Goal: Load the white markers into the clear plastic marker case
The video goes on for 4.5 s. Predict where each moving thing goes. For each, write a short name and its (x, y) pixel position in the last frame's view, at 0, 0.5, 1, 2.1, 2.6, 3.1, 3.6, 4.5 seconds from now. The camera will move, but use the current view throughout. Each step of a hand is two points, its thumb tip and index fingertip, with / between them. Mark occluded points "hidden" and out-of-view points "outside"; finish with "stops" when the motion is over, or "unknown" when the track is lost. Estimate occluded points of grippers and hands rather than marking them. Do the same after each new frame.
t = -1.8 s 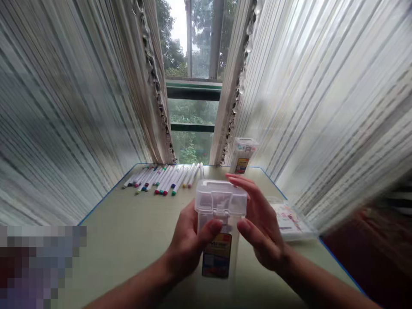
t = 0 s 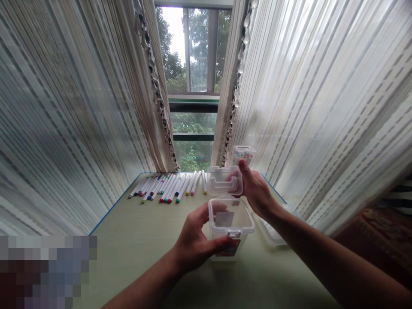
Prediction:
clear plastic marker case with hinged lid: (228, 221) (227, 220) (226, 212) (203, 193) (206, 190) (205, 200) (211, 207) (218, 204)
left hand: (238, 242)/(227, 213) (240, 249)/(233, 219) (234, 233)/(221, 207) (198, 192)/(200, 182) (201, 211)/(195, 181) (197, 201)/(196, 189) (208, 214)/(202, 189) (213, 211)/(210, 180)
right hand: (239, 157)/(229, 184) (231, 185)/(223, 190) (240, 184)/(235, 187) (233, 190)/(234, 204) (231, 209)/(229, 221) (229, 220)/(227, 235) (235, 214)/(226, 185) (228, 229)/(222, 187)

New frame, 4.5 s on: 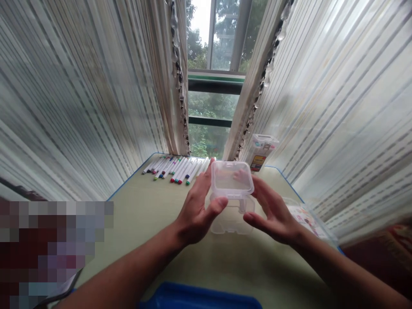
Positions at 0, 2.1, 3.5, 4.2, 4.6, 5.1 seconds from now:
clear plastic marker case with hinged lid: (230, 191) (229, 205) stops
white marker with yellow ends: (218, 167) (218, 167) (214, 165) (245, 151) (231, 192) (230, 198)
right hand: (239, 217)/(238, 174) (241, 233)/(235, 185) (211, 172)/(215, 168) (259, 168)/(263, 168) (257, 201)/(263, 199) (261, 208)/(261, 199)

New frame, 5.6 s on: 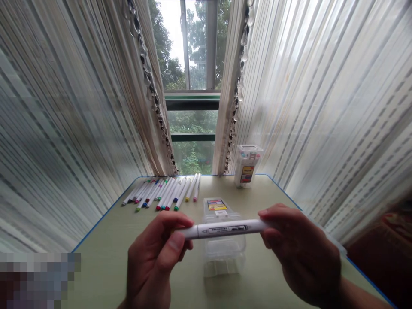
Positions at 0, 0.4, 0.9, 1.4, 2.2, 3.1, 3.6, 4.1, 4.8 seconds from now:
white marker with yellow ends: (222, 228) (221, 238) (218, 269) (262, 240) (223, 222) (226, 228) (228, 230) (226, 233) (227, 236)
left hand: (183, 230)/(190, 227) (177, 220)/(184, 219) (190, 236)/(192, 213) (239, 295)/(235, 263) (185, 228)/(187, 224) (184, 230)/(190, 225) (190, 235)/(197, 231) (191, 238)/(201, 234) (192, 238)/(202, 236)
right hand: (267, 229)/(262, 220) (266, 247)/(260, 245) outside/(229, 300) (250, 267)/(251, 255) (267, 210)/(255, 209) (274, 217)/(258, 213) (266, 224)/(257, 215) (264, 228)/(256, 222) (266, 236)/(257, 229)

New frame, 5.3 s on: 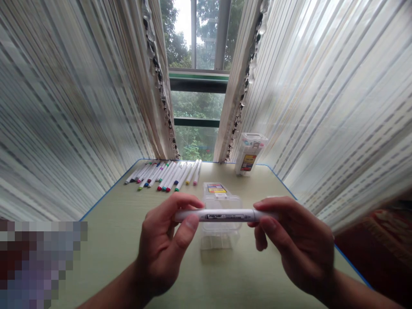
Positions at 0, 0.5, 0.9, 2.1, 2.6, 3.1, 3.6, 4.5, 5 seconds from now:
white marker with yellow ends: (225, 215) (225, 209) (229, 213) (227, 210) (225, 205) (226, 207) (226, 205) (229, 207) (230, 208)
left hand: (195, 212)/(202, 212) (177, 201)/(193, 207) (206, 213)/(199, 215) (205, 206)/(205, 212) (183, 195)/(198, 200) (180, 195)/(198, 203) (179, 194)/(198, 201) (195, 204)/(194, 206) (206, 209)/(198, 211)
right hand: (261, 220)/(256, 210) (262, 212)/(254, 201) (252, 215)/(257, 212) (255, 209)/(254, 205) (270, 200)/(253, 201) (275, 195)/(254, 199) (273, 195)/(255, 197) (266, 205)/(258, 199) (252, 208)/(255, 205)

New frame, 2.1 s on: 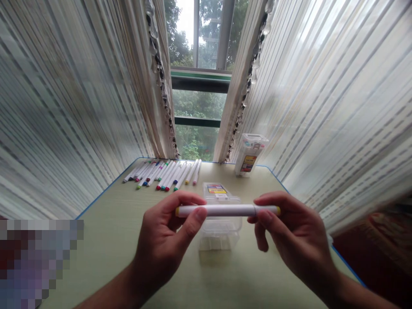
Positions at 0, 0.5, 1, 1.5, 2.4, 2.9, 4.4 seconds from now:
left hand: (206, 206)/(205, 212) (183, 195)/(198, 200) (180, 194)/(198, 203) (179, 194)/(199, 201) (195, 204)/(194, 206) (207, 210)/(198, 211) (195, 200)/(203, 200)
right hand: (256, 210)/(255, 206) (272, 201)/(255, 202) (276, 196)/(255, 200) (275, 196)/(256, 198) (267, 206)/(259, 200) (253, 209)/(256, 206) (266, 206)/(256, 201)

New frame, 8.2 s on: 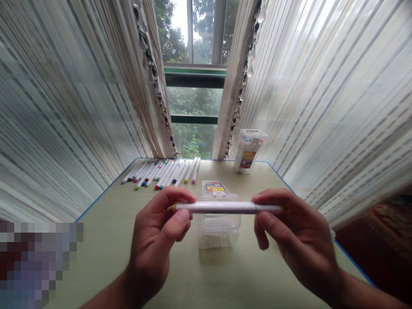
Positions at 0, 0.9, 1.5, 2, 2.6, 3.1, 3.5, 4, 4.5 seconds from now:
white marker with yellow ends: (227, 208) (225, 210) (210, 240) (215, 263) (211, 222) (193, 203) (200, 213) (212, 211) (220, 212)
left hand: (187, 208)/(192, 204) (187, 205)/(189, 205) (191, 240)/(202, 236) outside/(224, 272) (183, 191)/(183, 178) (176, 180)/(178, 178) (179, 180)/(177, 179) (185, 184)/(175, 192) (176, 188)/(176, 193)
right hand: (258, 211)/(254, 204) (255, 213)/(252, 208) (235, 242)/(229, 244) (238, 244)/(228, 245) (241, 255)/(232, 234) (245, 253)/(232, 236) (248, 268)/(240, 231) (249, 236)/(245, 224) (257, 230)/(252, 219)

